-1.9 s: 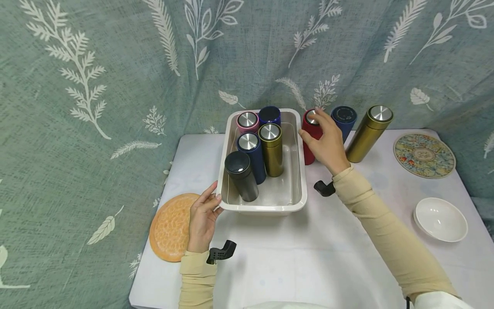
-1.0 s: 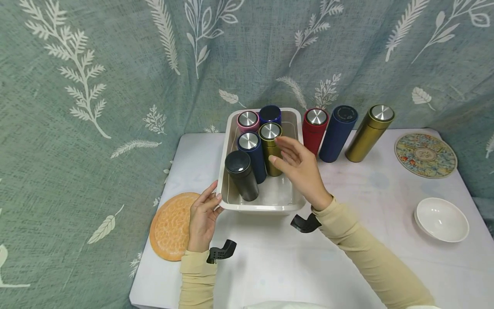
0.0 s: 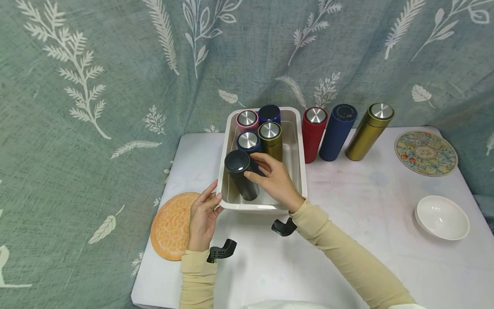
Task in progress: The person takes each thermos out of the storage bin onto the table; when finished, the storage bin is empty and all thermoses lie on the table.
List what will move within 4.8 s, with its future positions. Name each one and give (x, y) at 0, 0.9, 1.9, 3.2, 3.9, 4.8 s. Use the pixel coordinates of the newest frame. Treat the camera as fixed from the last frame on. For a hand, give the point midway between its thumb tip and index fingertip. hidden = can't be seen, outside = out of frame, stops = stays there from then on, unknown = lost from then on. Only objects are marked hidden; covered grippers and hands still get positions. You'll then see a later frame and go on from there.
black thermos: (242, 176) (240, 177) (247, 181) (284, 166) (339, 147) (379, 156)
right hand: (238, 164) (224, 168) (231, 174) (274, 156) (337, 134) (374, 135)

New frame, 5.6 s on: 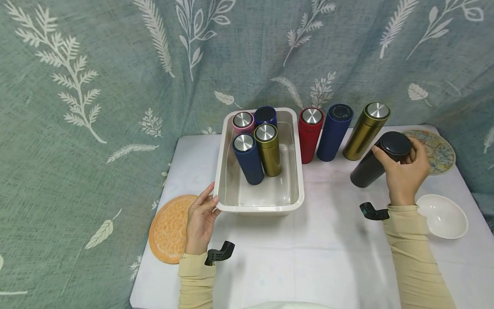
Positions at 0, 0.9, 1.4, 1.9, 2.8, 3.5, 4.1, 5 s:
black thermos: (378, 160) (375, 159) (367, 156) stops
right hand: (376, 142) (372, 147) (382, 148) (372, 138) (283, 134) (263, 138) (258, 138) (258, 139)

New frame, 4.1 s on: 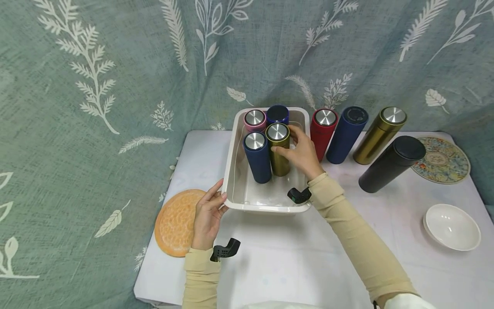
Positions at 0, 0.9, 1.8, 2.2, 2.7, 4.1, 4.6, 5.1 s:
gold thermos with silver lid: (279, 150) (282, 152) (286, 156) (290, 151) (307, 141) (361, 153) (355, 161) (354, 162)
right hand: (270, 137) (270, 138) (276, 140) (278, 135) (296, 123) (354, 128) (347, 142) (346, 145)

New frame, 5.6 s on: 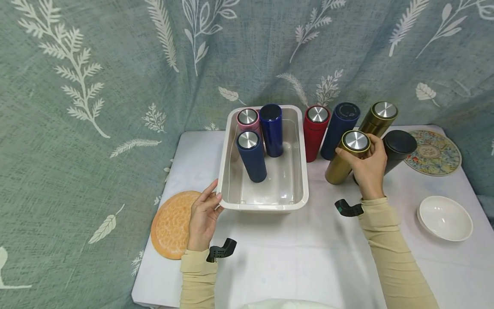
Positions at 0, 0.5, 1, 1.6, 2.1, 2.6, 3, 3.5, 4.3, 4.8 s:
right hand: (339, 142) (341, 140) (344, 138) (340, 137) (330, 135) (311, 134) (295, 135) (275, 138) (264, 140) (253, 143)

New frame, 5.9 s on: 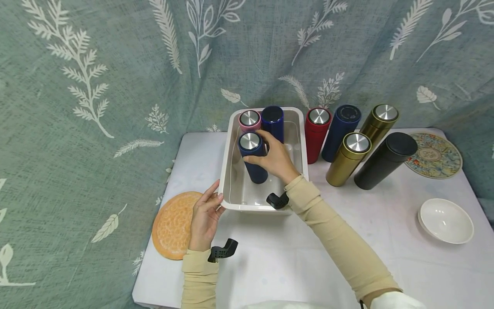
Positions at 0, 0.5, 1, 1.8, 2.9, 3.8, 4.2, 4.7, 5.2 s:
navy blue thermos with silver lid: (254, 158) (254, 162) (255, 166) (261, 154) (336, 133) (328, 147) (322, 152) (319, 157) (318, 157)
right hand: (241, 144) (241, 150) (238, 155) (249, 137) (323, 103) (319, 120) (315, 127) (309, 133) (308, 136)

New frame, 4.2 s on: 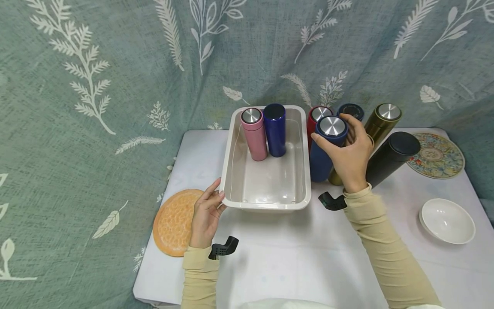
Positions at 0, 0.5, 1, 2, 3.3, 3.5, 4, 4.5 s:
right hand: (317, 125) (312, 132) (310, 135) (307, 138) (307, 135) (303, 135) (292, 130) (279, 131)

